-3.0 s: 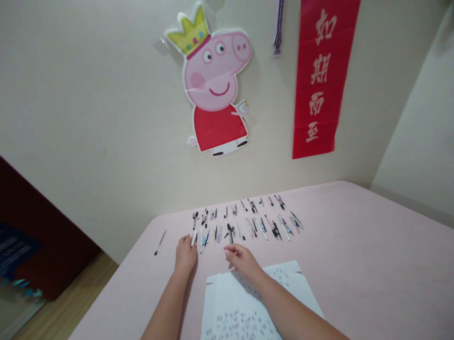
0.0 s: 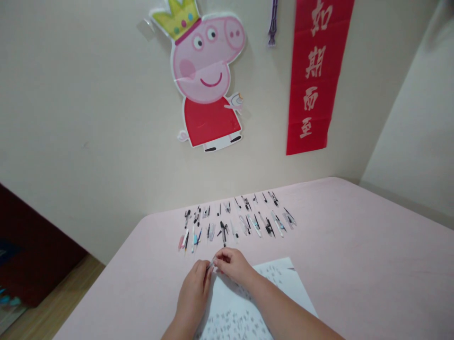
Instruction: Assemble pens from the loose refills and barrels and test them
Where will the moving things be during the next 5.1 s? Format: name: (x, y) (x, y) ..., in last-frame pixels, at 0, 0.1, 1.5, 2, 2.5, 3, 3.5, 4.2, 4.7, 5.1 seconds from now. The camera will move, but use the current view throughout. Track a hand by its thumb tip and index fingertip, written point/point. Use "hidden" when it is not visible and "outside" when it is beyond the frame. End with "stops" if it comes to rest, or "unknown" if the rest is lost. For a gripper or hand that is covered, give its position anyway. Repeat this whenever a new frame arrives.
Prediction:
clear pen with black end cap: (211, 267) (213, 268) (209, 270) (197, 266) (196, 263) (198, 259) stops
left hand: (210, 270)/(213, 271) (211, 271)/(214, 273) (208, 270)/(208, 276) (203, 266)/(204, 266) (182, 255)/(185, 256) (199, 261)/(199, 251) (196, 261)/(198, 257) stops
right hand: (212, 263)/(213, 265) (213, 265)/(212, 267) (223, 259)/(219, 257) (224, 257)/(219, 253) (219, 255)/(218, 265) (217, 253)/(223, 268) (214, 261)/(219, 263) (214, 262)/(218, 261) (217, 262)/(217, 261) (217, 256)/(219, 267)

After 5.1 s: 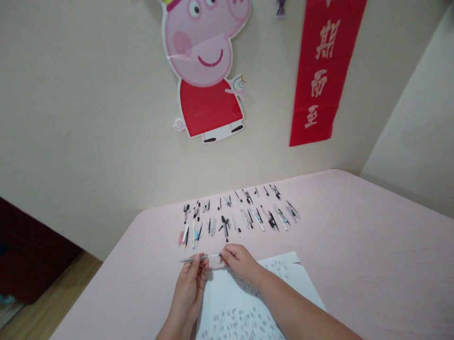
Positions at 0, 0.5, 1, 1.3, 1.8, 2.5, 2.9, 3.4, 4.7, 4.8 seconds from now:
clear pen with black end cap: (201, 258) (199, 260) (196, 261) (196, 260) (199, 257) (199, 258) (206, 246) (193, 259) (196, 265) (184, 258)
left hand: (199, 259)/(201, 256) (201, 256)/(201, 255) (207, 256)/(206, 256) (210, 259)/(206, 249) (203, 255)/(202, 255) (202, 257)/(202, 256) (176, 258)/(178, 258) (199, 258)/(201, 256) (198, 257)/(198, 253) (190, 253)/(189, 246)
right hand: (220, 252)/(222, 263) (222, 259)/(220, 258) (220, 259)/(220, 258) (219, 257)/(220, 256) (220, 255)/(222, 254) (220, 256)/(218, 255) (228, 240)/(229, 245) (218, 256)/(218, 260) (219, 260)/(211, 251) (221, 257)/(213, 247)

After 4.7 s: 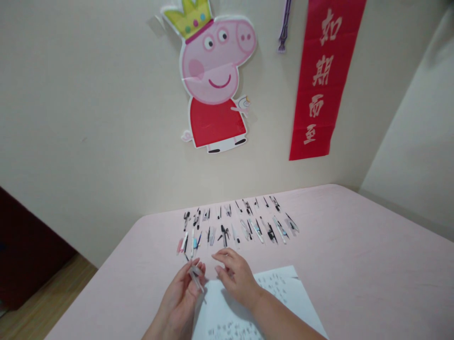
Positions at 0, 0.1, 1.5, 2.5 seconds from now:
clear pen with black end cap: (194, 274) (182, 265) hidden (176, 224)
left hand: (196, 266)/(197, 261) (189, 261)/(188, 254) unknown
right hand: (218, 269)/(210, 260) (220, 267)/(213, 256) (221, 263)/(215, 254) (221, 260)/(217, 257)

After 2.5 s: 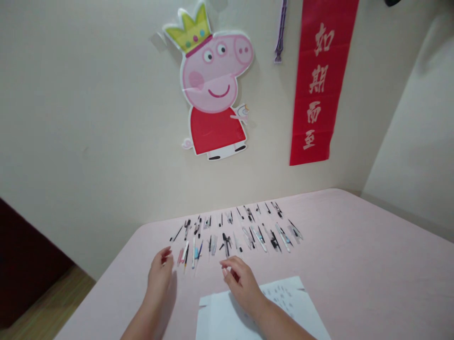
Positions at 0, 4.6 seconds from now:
left hand: (172, 256)/(172, 249) (246, 290)/(244, 291)
right hand: (224, 271)/(219, 268) (294, 235)/(290, 234)

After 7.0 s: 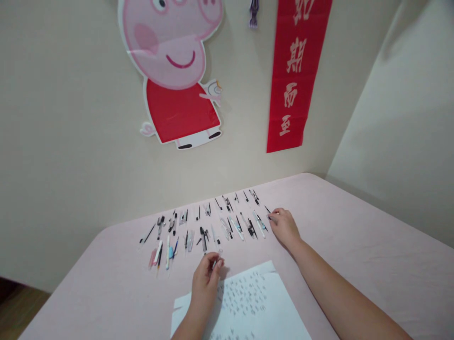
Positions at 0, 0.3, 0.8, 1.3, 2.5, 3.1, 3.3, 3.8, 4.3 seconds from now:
clear pen barrel: (216, 260) (216, 260) (216, 260) (217, 261) (217, 261) (218, 262) (220, 263) (222, 268) (222, 266)
short black pen part: hidden hidden hidden hidden (265, 221) (237, 251) (236, 255) (230, 262) hidden
left hand: (220, 261)/(219, 258) (220, 261)/(219, 258) (220, 261)/(219, 258) (220, 263)/(221, 259) (219, 263)/(220, 259) (221, 265)/(223, 261) (223, 265)/(225, 262) (226, 269)/(230, 268) (223, 269)/(228, 266)
right hand: (273, 220)/(267, 217) (272, 220)/(266, 219) (272, 218)/(267, 221) (266, 220)/(258, 217) (268, 222)/(266, 224) (237, 252)/(235, 255) (236, 255)/(233, 258) (235, 262)/(233, 261) (258, 225)/(255, 227)

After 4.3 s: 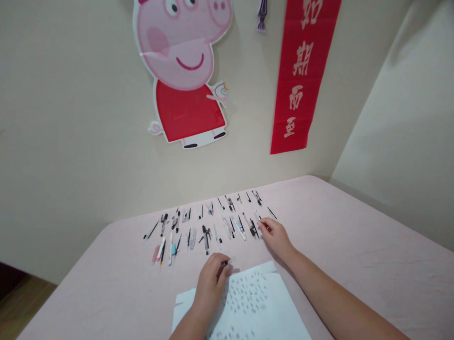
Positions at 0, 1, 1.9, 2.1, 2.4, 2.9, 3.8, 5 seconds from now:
black pen refill: (272, 213) (279, 210) (237, 243) (239, 244) (238, 246) (238, 250) (231, 253) (230, 247)
right hand: (260, 225)/(257, 228) (283, 220)/(280, 216) (236, 245)/(238, 247) (236, 247)/(236, 249) (234, 250)/(234, 252) (234, 257)/(231, 256) (274, 221)/(267, 215) (244, 236)/(245, 235)

